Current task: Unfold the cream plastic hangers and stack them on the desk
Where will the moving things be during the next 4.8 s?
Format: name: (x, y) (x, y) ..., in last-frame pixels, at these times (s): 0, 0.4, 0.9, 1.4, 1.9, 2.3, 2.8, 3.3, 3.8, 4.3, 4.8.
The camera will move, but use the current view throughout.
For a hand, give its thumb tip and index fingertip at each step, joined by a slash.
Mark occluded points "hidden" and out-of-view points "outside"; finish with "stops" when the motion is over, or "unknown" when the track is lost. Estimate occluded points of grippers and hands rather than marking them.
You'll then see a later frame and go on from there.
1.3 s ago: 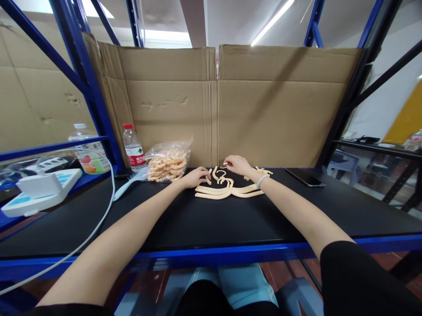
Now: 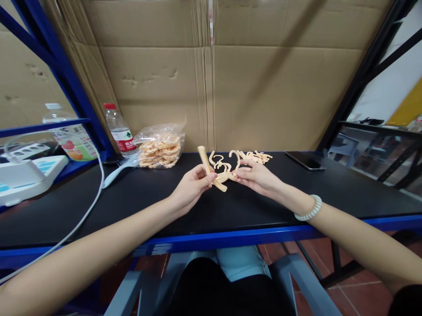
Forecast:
cream plastic hanger arm: (209, 171) (206, 177) (208, 185) (210, 188) (206, 182) (206, 176) (205, 176) (199, 175) stops
cream plastic hanger hook: (237, 160) (242, 166) (241, 168) (239, 168) (239, 165) (237, 166) (234, 170) (224, 170) (212, 165) (224, 170) (224, 170)
cream plastic hanger arm: hidden hidden hidden hidden hidden hidden hidden hidden (249, 147) (238, 155) (239, 147)
left hand: (218, 176)/(213, 173) (223, 187)/(214, 180) (225, 190)/(215, 187) (224, 191)/(215, 189) (225, 188)/(215, 186) (222, 182)/(212, 174) (230, 188)/(224, 185) (224, 185)/(225, 179) (226, 186)/(221, 183) stops
right hand: (236, 174)/(237, 164) (232, 185)/(232, 180) (236, 185)/(234, 184) (233, 188)/(234, 184) (231, 184)/(232, 181) (230, 181)/(228, 180) (241, 155)/(241, 154) unknown

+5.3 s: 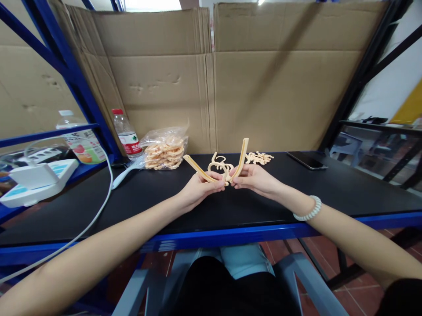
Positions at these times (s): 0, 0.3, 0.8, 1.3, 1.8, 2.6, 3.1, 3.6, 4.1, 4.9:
cream plastic hanger: (241, 179) (241, 179) (241, 179) (241, 179) (241, 179) (241, 179) (241, 179) (233, 177) stops
cream plastic hanger: (241, 175) (241, 175) (241, 175) (241, 175) (241, 175) (241, 175) (241, 175) (233, 174) stops
cream plastic hanger arm: (203, 175) (204, 176) (205, 176) (202, 177) (204, 173) (214, 182) (216, 186) (217, 183) stops
cream plastic hanger hook: (218, 166) (218, 169) (219, 171) (218, 173) (227, 169) (236, 167) (229, 167) stops
cream plastic hanger arm: (242, 161) (239, 164) (236, 164) (239, 167) (241, 164) (247, 186) (247, 185) (248, 182) stops
left hand: (226, 185)/(224, 181) (228, 189)/(226, 185) (227, 190)/(224, 186) (227, 189)/(222, 186) (226, 181)/(222, 179) (210, 181)/(209, 177) (209, 187)/(211, 187) (208, 183)/(212, 183) (204, 179)/(210, 179) (206, 180)/(211, 180)
right hand: (232, 181)/(230, 175) (229, 185)/(228, 179) (229, 186)/(227, 176) (229, 190)/(230, 180) (227, 185)/(231, 177) (256, 184)/(260, 179) (256, 186)/(259, 182) (257, 183)/(259, 180) (256, 183)/(257, 179) (255, 181)/(257, 177)

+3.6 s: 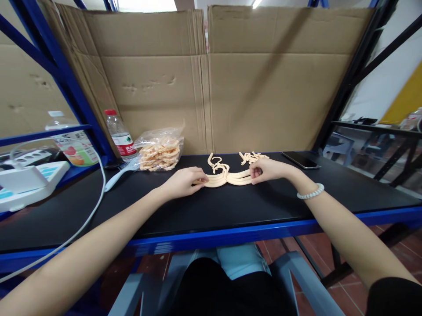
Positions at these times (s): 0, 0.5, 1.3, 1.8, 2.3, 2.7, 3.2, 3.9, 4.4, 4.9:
cream plastic hanger arm: (210, 160) (210, 160) (210, 160) (210, 160) (210, 160) (209, 160) (209, 160) (208, 158) (198, 170) (202, 184)
cream plastic hanger hook: (217, 158) (217, 158) (217, 158) (217, 158) (217, 158) (217, 158) (226, 155) (238, 151) (237, 157) (231, 165)
left hand: (203, 184)/(207, 184) (199, 180)/(206, 180) (201, 181)/(206, 181) (203, 181)/(208, 180) (200, 174)/(204, 172) (209, 155)/(210, 153) (208, 160)/(206, 156) (213, 157)/(210, 158) (219, 179)/(211, 173) (223, 188)/(218, 184)
right hand: (252, 184)/(254, 180) (251, 183)/(253, 179) (250, 181)/(252, 178) (249, 179)/(252, 177) (243, 169)/(245, 169) (221, 153)/(221, 154) unknown

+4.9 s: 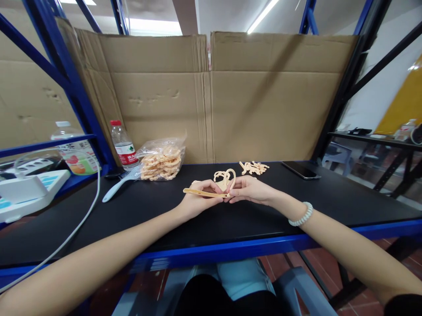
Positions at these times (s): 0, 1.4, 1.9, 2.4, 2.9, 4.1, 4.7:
cream plastic hanger arm: (204, 194) (201, 184) stops
cream plastic hanger hook: (233, 176) (231, 175) (224, 178) (224, 177) (224, 176) (213, 178) (212, 180)
cream plastic hanger arm: hidden hidden (244, 166) (243, 169) (244, 171) (235, 163) (237, 170)
right hand: (228, 195)/(227, 193) (225, 187)/(224, 188) (247, 165)/(243, 166) (243, 170)/(241, 172) (247, 174)/(242, 177) (230, 183)/(235, 176) (227, 186)/(225, 183)

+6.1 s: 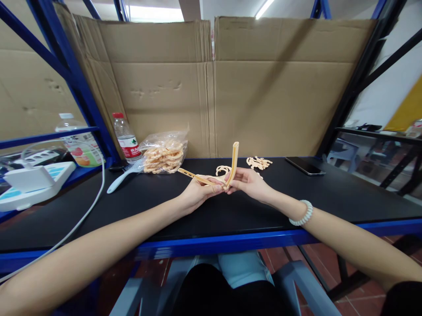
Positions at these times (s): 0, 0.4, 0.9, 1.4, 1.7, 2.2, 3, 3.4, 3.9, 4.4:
cream plastic hanger: (232, 180) (232, 180) (232, 180) (232, 180) (232, 180) (232, 180) (232, 180) (230, 179) (228, 178) (229, 170)
cream plastic hanger: (232, 176) (232, 176) (232, 176) (232, 176) (232, 176) (232, 176) (232, 176) (230, 175) (228, 174) (228, 167)
cream plastic hanger arm: hidden hidden hidden hidden hidden (213, 187) (213, 187) (214, 184) (219, 184) (221, 176)
cream plastic hanger arm: (200, 179) (198, 178) (198, 178) (198, 179) (197, 176) (192, 166) (215, 191) (214, 188) (219, 187) (220, 179)
cream plastic hanger hook: hidden hidden (212, 170) (212, 172) (212, 166) (211, 154) (232, 170) (226, 171) (225, 170) (226, 163)
cream plastic hanger arm: (234, 167) (235, 167) (235, 168) (233, 170) (237, 167) (238, 169) (248, 190) (245, 188) hidden hidden
left hand: (225, 189)/(224, 186) (223, 187)/(223, 184) (222, 183)/(220, 180) (222, 184)/(219, 181) (222, 180)/(220, 178) (206, 165)/(203, 166) (207, 191)/(203, 186) (202, 185)/(200, 185) (223, 196)/(222, 180) (226, 188)/(224, 173)
right hand: (227, 183)/(226, 180) (226, 184)/(225, 179) (225, 184)/(223, 177) (225, 187)/(224, 181) (224, 183)/(225, 177) (246, 169)/(248, 165) (263, 189)/(262, 185) (259, 187)/(259, 184) (229, 188)/(231, 171) (228, 180)/(231, 168)

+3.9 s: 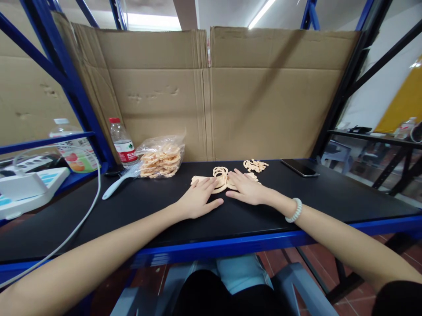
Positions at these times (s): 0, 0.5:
left hand: (221, 200)/(220, 184) (224, 192)/(222, 177)

